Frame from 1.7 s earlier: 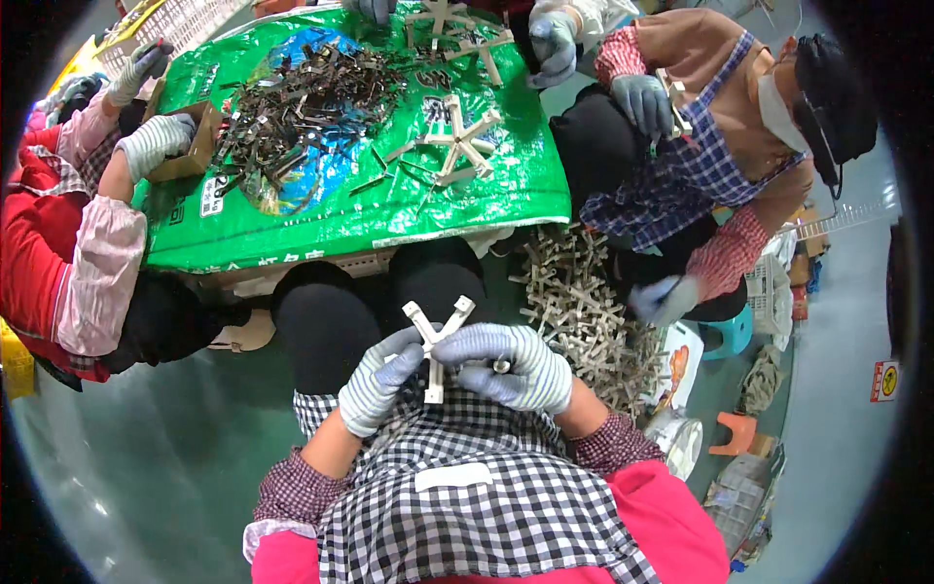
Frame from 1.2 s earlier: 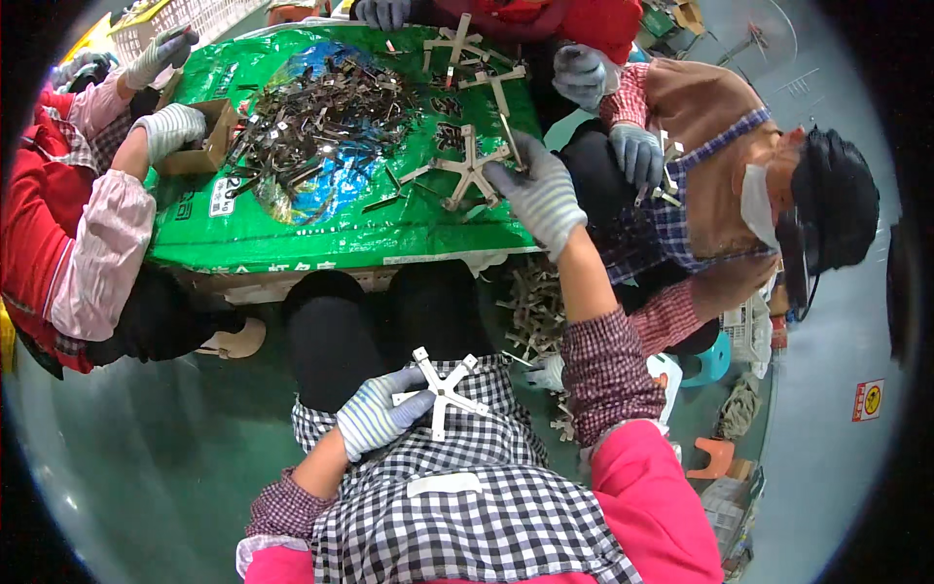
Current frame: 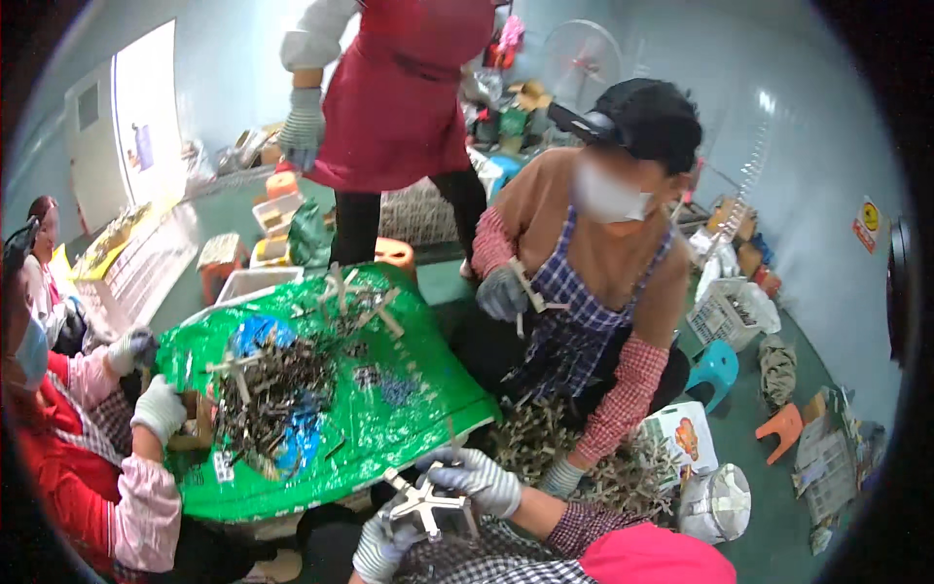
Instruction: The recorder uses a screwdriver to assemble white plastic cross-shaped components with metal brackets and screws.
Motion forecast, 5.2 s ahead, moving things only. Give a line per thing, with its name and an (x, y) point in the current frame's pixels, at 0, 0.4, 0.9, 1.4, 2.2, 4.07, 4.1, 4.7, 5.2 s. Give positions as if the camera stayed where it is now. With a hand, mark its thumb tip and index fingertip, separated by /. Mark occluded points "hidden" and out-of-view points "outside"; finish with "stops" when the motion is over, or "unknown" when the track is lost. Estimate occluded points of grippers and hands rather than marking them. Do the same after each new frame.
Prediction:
red-handled screwdriver: (452, 456) (425, 480) (456, 464) (373, 410) hidden (453, 508) (451, 509) (442, 505) (458, 491)
white plastic star piece with metal brackets: (423, 501) (408, 519) (387, 511) (400, 515) (398, 514) (438, 576) stops
thin metal bracket strip: hidden (340, 416) (340, 416) (340, 416) hidden (457, 543) (457, 544) (451, 546) (430, 523)
left hand: (415, 525)/(417, 501) (413, 522)/(414, 498) (381, 511)/(373, 484) (393, 512)/(375, 485) (389, 511)/(367, 482) (423, 546)/(431, 534) stops
right hand: (432, 476)/(421, 467) (411, 498)/(405, 489) (429, 471)/(423, 461) (369, 429)/(367, 421) (389, 433)/(396, 422) (447, 542)/(435, 531) (446, 542)/(433, 531) (433, 544)/(424, 512) (441, 518)/(438, 484)

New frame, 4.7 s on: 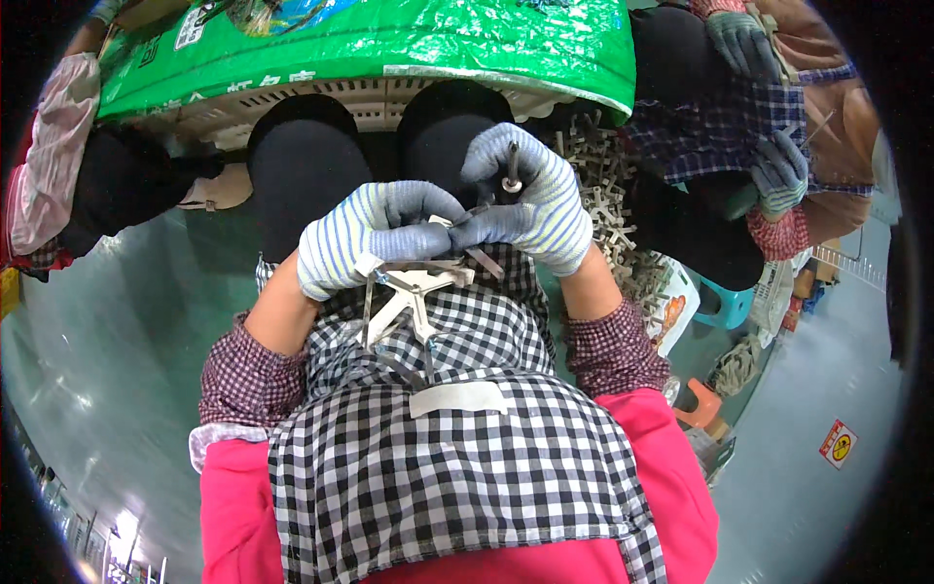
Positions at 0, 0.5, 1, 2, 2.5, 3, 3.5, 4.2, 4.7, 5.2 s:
red-handled screwdriver: (512, 181) (549, 176) (572, 196) (540, 232) (529, 253) (529, 266) (527, 264) (520, 279) (505, 278) (516, 295)
white plastic star piece with metal brackets: (413, 292) (418, 292) (406, 276) (410, 294) (413, 310) (411, 314) (411, 322) (402, 332) stops
thin metal bracket strip: (483, 260) (474, 198) (447, 172) (454, 208) (452, 239) (449, 246) (447, 252) (440, 248) (434, 241) (440, 256)
left hand: (446, 242)/(458, 223) (445, 235)/(459, 226) (418, 212)/(434, 202) (429, 237)/(439, 229) (427, 259)/(442, 244) (423, 272)/(448, 253) (422, 278)/(441, 260) (423, 293)/(436, 272) (425, 294)/(444, 269) (417, 306)/(438, 280)
right hand: (455, 239)/(473, 174) (496, 201)/(522, 144) (577, 228)/(592, 176) (606, 256)/(573, 217) (576, 278)/(557, 229) (594, 296)/(561, 261) (568, 285)/(565, 237) (558, 305)/(550, 273) (574, 296)/(521, 257) (545, 327)/(526, 291)

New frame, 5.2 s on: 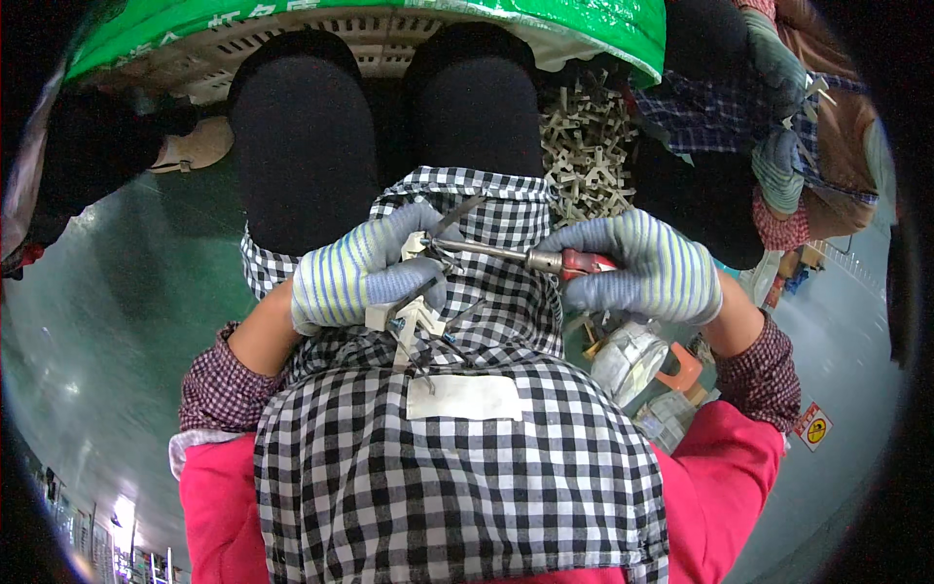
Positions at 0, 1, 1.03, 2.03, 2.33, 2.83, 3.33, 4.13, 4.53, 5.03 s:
red-handled screwdriver: (543, 261) (500, 142) (518, 125) outside outside outside outside (596, 126) (585, 129) (550, 135)
white plastic star piece with metal brackets: (413, 307) (423, 280) (423, 283) (425, 263) (428, 262) (430, 262) (414, 251) (474, 248) (492, 234) (473, 234)
thin metal bracket strip: (457, 215) (348, 215) (347, 209) hidden hidden hidden hidden hidden hidden hidden
thin metal bracket strip: hidden outside outside outside outside outside outside (648, 136) (625, 136) (578, 140)
left hand: (429, 270)/(450, 240) (438, 239)/(435, 182) (434, 246)/(434, 189) (439, 241)/(448, 184) (442, 240)/(458, 186) (448, 238)/(461, 188) (420, 227)/(434, 184) (495, 252)/(525, 168) (504, 246)/(548, 180) (475, 234)/(517, 180)
right hand: (575, 298)/(552, 257) (463, 180)/(468, 163) (481, 159)/(485, 143) outside outside outside outside (557, 152)/(553, 136) (552, 152)/(547, 133) (528, 169)/(521, 148)

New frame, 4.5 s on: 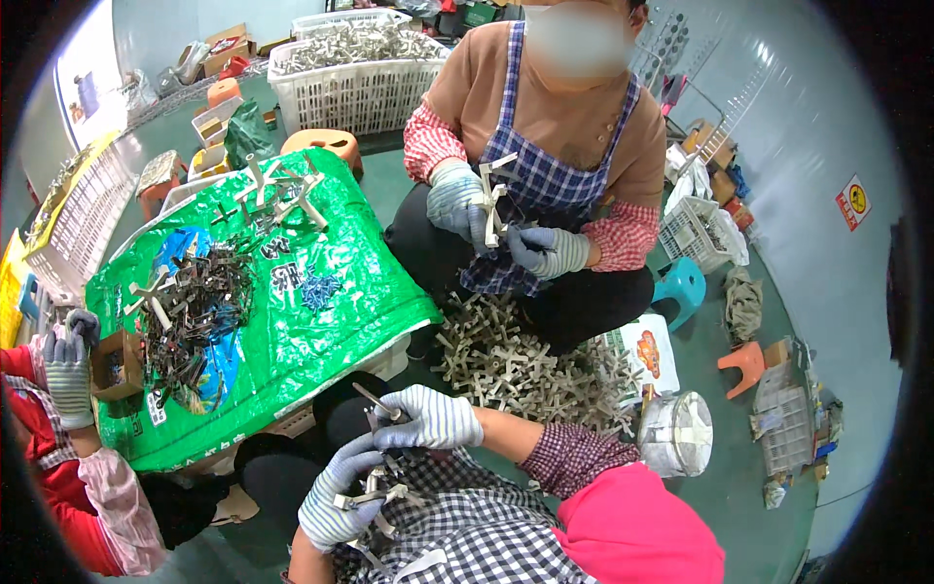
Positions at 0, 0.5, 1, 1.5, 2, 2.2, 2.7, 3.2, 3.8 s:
red-handled screwdriver: (391, 413) (387, 425) (406, 389) (396, 418) (392, 412) (401, 411) (384, 447) (383, 452) (382, 457)
white plastic star piece with metal brackets: (374, 501) (383, 502) (362, 482) (372, 491) (369, 488) (374, 485) (377, 507) (383, 511) (391, 520)
thin metal bracket strip: (372, 426) (370, 437) (375, 449) (380, 463) (381, 457) (389, 464) (407, 479) (409, 482) (411, 486)
left hand: (389, 501)/(381, 460) (386, 500)/(384, 463) (363, 462)/(345, 420) (372, 467)/(358, 433) (361, 458)/(354, 430) (364, 459)/(356, 430) (388, 498)/(371, 460) (394, 515)/(375, 473) (364, 527)/(379, 478)
right hand: (378, 444)/(379, 430) (385, 453)/(381, 442) (390, 420)/(385, 410) (382, 450)/(374, 441) (382, 448)/(373, 437) (382, 444)/(376, 435) (385, 479)/(380, 468) (385, 481)/(380, 473) (385, 484)/(377, 479)

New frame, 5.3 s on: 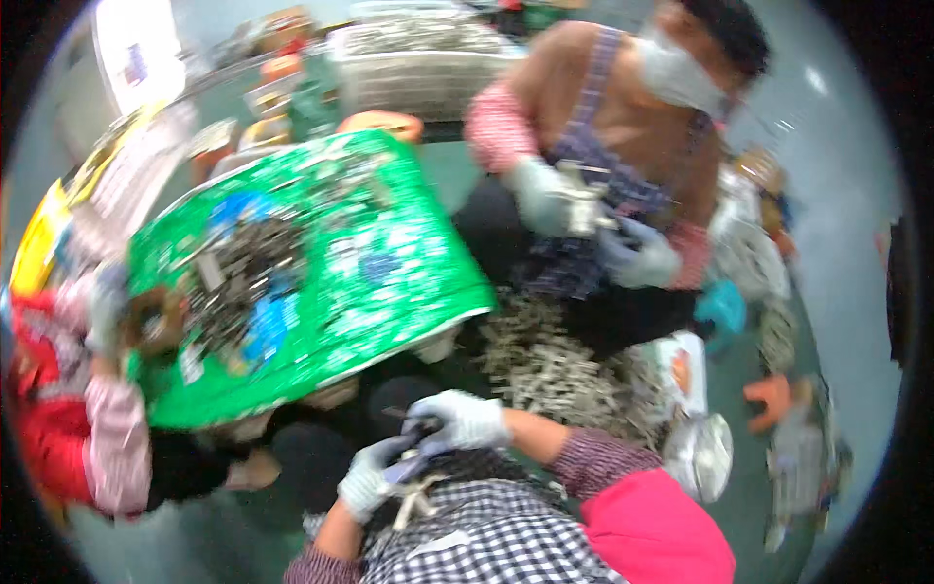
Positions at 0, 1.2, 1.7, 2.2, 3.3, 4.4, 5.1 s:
red-handled screwdriver: (416, 423) (441, 403) (424, 418) (423, 418) (470, 377) (444, 445) (438, 446)
white plastic star piece with metal brackets: (413, 493) (438, 479) (416, 491) (412, 487) (393, 481) (399, 496) (403, 497)
left hand: (425, 466)/(415, 437) (440, 448)/(442, 432) (413, 458)/(413, 444) (406, 454)/(402, 440) (389, 450)/(381, 427) (395, 463)/(398, 450) (409, 472)/(404, 460)
right hand: (423, 453)/(411, 433) (439, 436)/(427, 402) (419, 450)/(407, 421) (418, 445)/(406, 420) (468, 397)/(462, 356) (490, 445)/(452, 434) (491, 455)/(460, 442)

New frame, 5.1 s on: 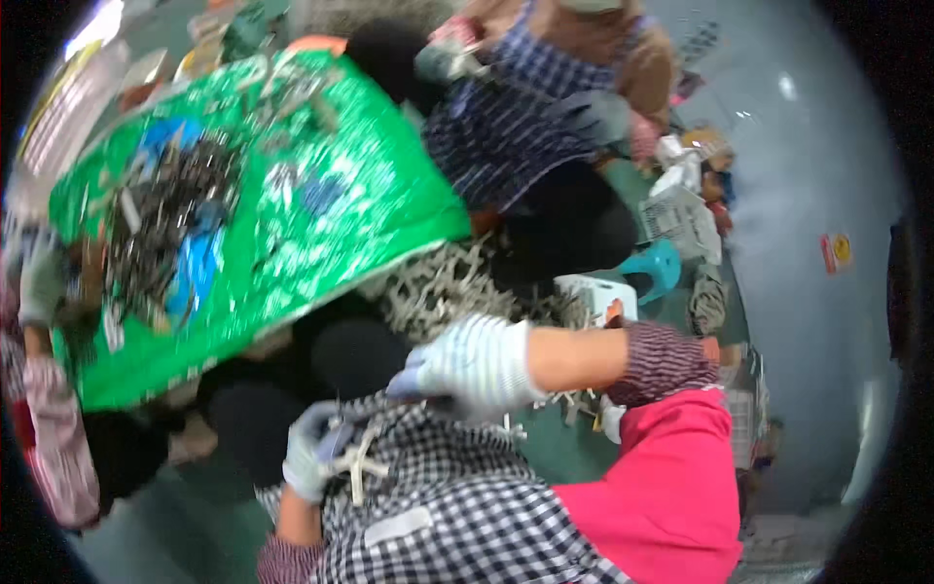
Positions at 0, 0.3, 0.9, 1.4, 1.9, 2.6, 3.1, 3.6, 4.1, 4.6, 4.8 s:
red-handled screwdriver: (397, 401) (420, 393) (418, 400) (417, 405) (446, 383) (422, 380) (413, 381) (404, 387) (410, 382) (418, 392) (425, 390)
white plastic star piece with metal brackets: (358, 461) (362, 456) (369, 461) (373, 461) (379, 455) (360, 450) (355, 454) (357, 455) (357, 454) (362, 460) (367, 457)
thin metal bracket strip: (343, 386) (347, 387) (359, 388) (369, 388) hidden hidden hidden hidden hidden hidden hidden
left hand: (359, 431)/(351, 416) (357, 418)/(354, 407) (358, 431)/(349, 398) (366, 428)/(373, 404) (376, 427)/(364, 397) (351, 414)/(351, 404) (348, 417)/(349, 407) (352, 417)/(354, 410) (348, 416)/(353, 409) (352, 422)/(357, 415) (376, 436)/(356, 399)
right hand: (459, 408)/(421, 395) (463, 393)/(426, 368) (480, 387)/(435, 376) (471, 400)/(434, 396) (476, 399)/(439, 373) (438, 393)/(420, 376) (435, 395)/(421, 360) (439, 389)/(424, 378) (428, 390)/(417, 370) (430, 406)/(420, 387) (455, 397)/(433, 373)

